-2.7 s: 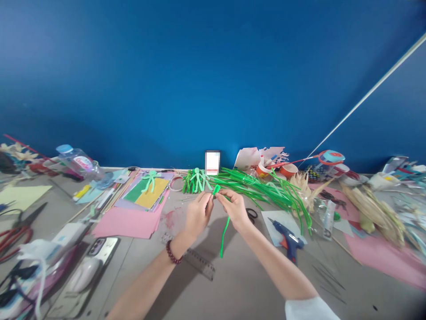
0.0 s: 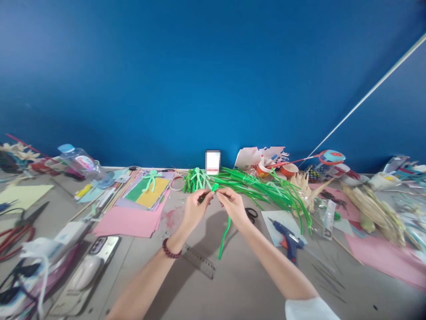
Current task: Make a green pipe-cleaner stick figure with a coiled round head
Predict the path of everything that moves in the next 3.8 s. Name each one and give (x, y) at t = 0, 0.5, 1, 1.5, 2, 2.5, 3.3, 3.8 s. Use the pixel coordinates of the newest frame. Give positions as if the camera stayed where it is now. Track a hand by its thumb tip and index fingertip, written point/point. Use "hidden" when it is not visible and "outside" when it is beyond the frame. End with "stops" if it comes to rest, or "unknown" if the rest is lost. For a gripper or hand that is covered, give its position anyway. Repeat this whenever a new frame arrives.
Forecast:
green pipe-cleaner figure with coiled head: (214, 190) (215, 193) (219, 196) (215, 191) (213, 195) (214, 199) stops
left hand: (213, 193)/(213, 195) (213, 196)/(215, 197) (217, 201)/(218, 198) (210, 197)/(213, 194) (210, 200)/(212, 200) stops

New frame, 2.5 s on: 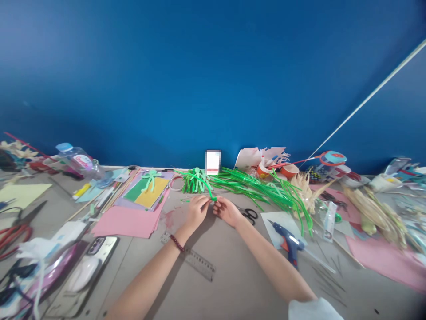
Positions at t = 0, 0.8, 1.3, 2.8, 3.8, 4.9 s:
right hand: (217, 199)/(219, 201) (219, 200)/(219, 201) (218, 198)/(221, 201) (215, 201)/(217, 204) (216, 200)/(217, 199) (210, 206)/(210, 204)

